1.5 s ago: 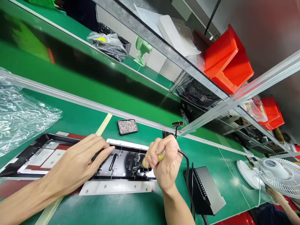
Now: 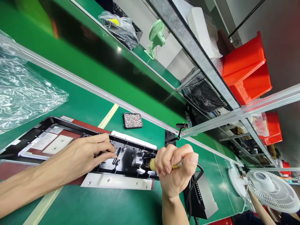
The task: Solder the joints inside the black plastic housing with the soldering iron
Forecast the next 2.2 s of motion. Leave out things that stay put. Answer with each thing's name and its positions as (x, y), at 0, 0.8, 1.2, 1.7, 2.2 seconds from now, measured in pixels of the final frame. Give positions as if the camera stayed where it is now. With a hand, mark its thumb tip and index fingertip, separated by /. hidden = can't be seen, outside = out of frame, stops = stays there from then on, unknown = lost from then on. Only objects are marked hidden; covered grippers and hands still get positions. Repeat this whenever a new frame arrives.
right hand: (195, 145)/(175, 165) (195, 149)/(175, 168) (194, 151)/(175, 170) (194, 153)/(174, 169) (194, 156)/(174, 172)

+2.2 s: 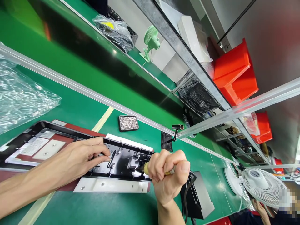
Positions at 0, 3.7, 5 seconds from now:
right hand: (185, 155)/(167, 172) (176, 151)/(170, 172) (181, 154)/(172, 171)

